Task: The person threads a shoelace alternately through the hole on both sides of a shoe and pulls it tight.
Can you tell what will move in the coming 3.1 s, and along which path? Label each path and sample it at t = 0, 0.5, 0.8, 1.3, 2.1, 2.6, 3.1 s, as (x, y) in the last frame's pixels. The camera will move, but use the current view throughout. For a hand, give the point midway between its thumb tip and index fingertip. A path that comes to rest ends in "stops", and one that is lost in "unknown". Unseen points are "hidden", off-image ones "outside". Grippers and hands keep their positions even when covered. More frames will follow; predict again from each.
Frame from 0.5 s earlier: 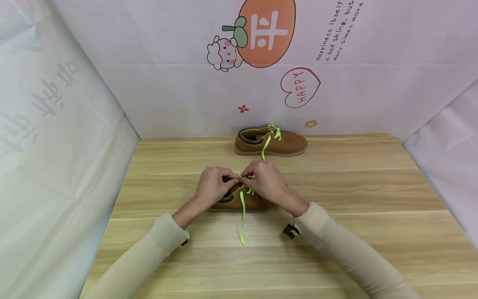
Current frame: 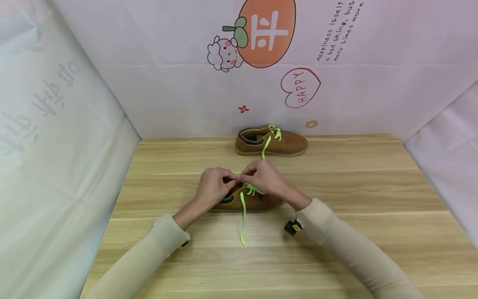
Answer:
right hand: (243, 179) (243, 177) (244, 167) (249, 140) (248, 119) (247, 135) (248, 163)

